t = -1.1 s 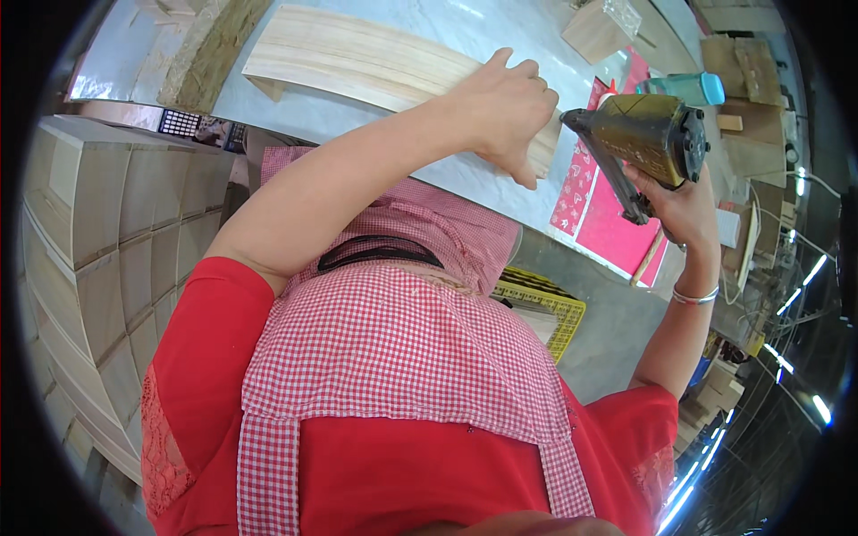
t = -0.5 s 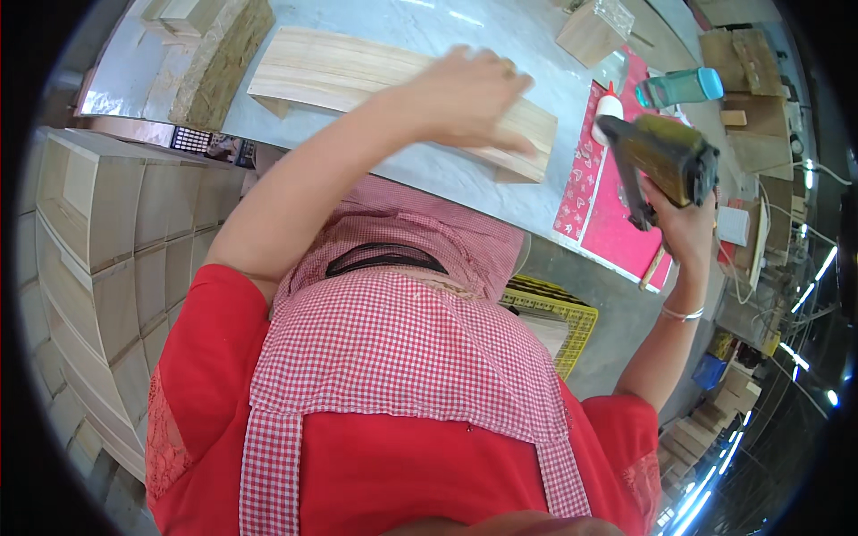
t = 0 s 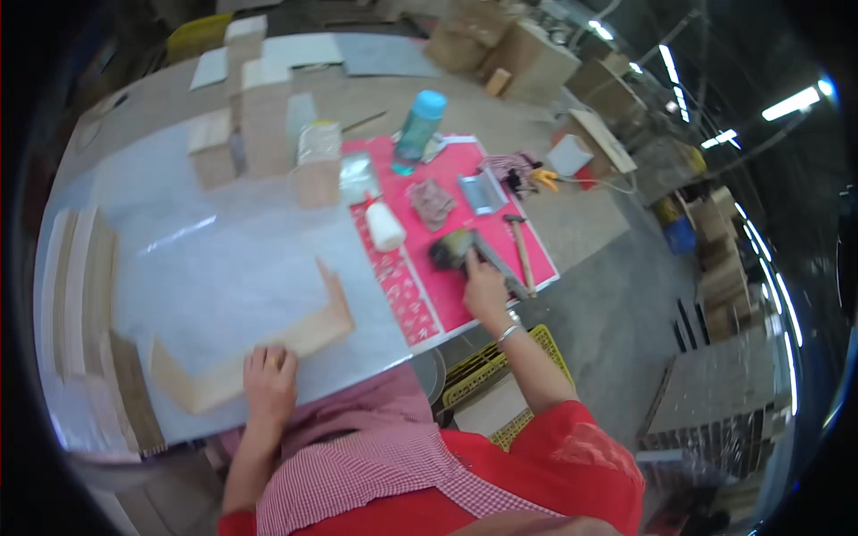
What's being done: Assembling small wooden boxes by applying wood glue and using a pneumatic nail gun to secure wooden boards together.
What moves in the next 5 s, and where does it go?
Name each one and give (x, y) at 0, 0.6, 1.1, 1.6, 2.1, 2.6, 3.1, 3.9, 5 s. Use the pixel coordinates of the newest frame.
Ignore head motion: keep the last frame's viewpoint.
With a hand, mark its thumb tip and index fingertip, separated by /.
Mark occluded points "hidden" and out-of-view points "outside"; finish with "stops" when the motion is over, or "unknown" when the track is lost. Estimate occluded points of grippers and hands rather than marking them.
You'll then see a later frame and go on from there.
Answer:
U-shaped wooden box frame: (261, 367) (268, 363) (284, 372) (281, 369) (259, 365) (297, 348) (297, 366) (298, 356) (253, 347)
white glue bottle with red nozzle: (383, 225) (380, 220) (393, 230) (409, 230) (402, 209) (265, 336) (237, 388) (217, 352) (422, 303)
left hand: (290, 367)/(288, 358) (318, 377)/(290, 341) (313, 377)/(293, 353) (317, 379)/(291, 351) (311, 370)/(284, 329) (325, 360)/(293, 324) (317, 358)/(295, 325) (324, 362)/(285, 324) (268, 362)/(237, 320)
right hand: (470, 283)/(474, 254) (372, 243)/(401, 221) (392, 249)/(414, 237) (408, 243)/(429, 236) (404, 222)/(436, 202) (283, 321)/(292, 278) (253, 375)/(254, 328) (232, 348)/(237, 300) (429, 294)/(441, 263)

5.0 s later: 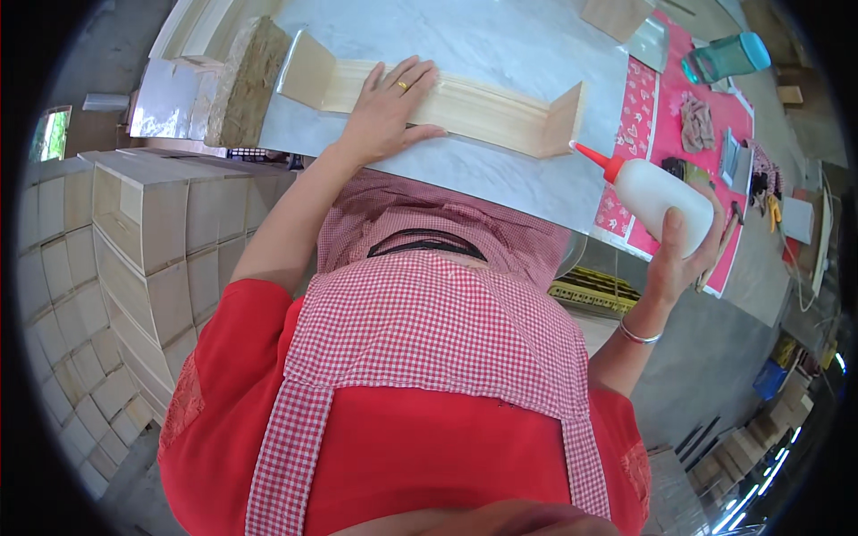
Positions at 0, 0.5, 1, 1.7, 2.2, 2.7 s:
U-shaped wooden box frame: (436, 105) (443, 111) (451, 117) (444, 113) stops
white glue bottle with red nozzle: (660, 204) (664, 159) (669, 131) (656, 106) (667, 108) (693, 115)
long flat wooden board: hidden hidden hidden outside outside (413, 53)
right hand: (673, 203)/(696, 186) (673, 160)/(701, 149) (668, 139)/(688, 148) (675, 129)/(686, 133) (631, 28)/(625, 15) (575, 117)/(556, 108)

